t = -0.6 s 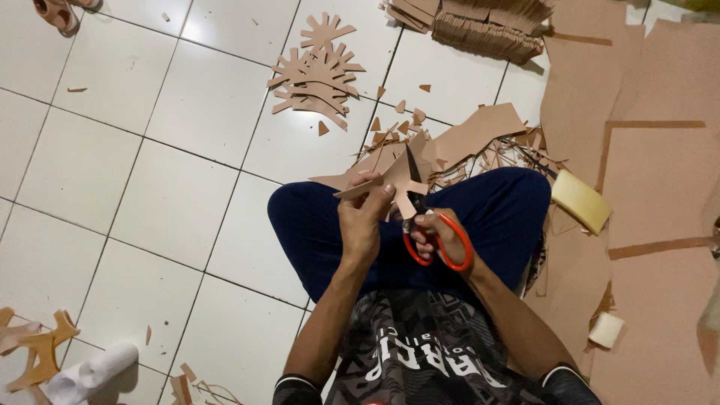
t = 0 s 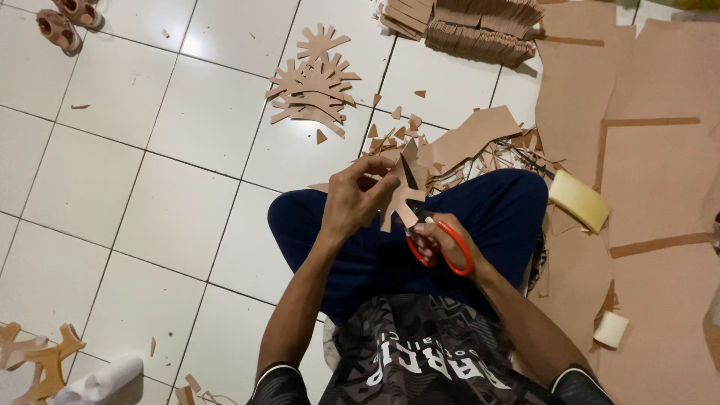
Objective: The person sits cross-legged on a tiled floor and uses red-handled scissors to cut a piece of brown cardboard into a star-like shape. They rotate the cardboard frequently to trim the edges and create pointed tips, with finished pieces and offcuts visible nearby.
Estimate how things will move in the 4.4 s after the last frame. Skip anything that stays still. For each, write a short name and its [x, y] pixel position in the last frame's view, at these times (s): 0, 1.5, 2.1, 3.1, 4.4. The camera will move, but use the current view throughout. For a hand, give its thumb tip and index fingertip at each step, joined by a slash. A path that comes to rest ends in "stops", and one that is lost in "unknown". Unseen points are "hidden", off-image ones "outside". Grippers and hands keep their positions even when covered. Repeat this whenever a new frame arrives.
red-handled scissors: [425, 218] [428, 220] [458, 193] [419, 225] [425, 224]
star-shaped brown cardboard piece: [401, 189] [415, 196] [413, 212] [373, 155] [383, 182]
left hand: [396, 180]/[391, 167] [400, 186]/[390, 189] [407, 199]/[403, 188] [391, 180]/[377, 159] [388, 190]/[357, 156]
right hand: [420, 224]/[418, 239] [420, 207]/[414, 228] [441, 183]/[428, 189] [409, 225]/[402, 221] [416, 229]/[403, 230]

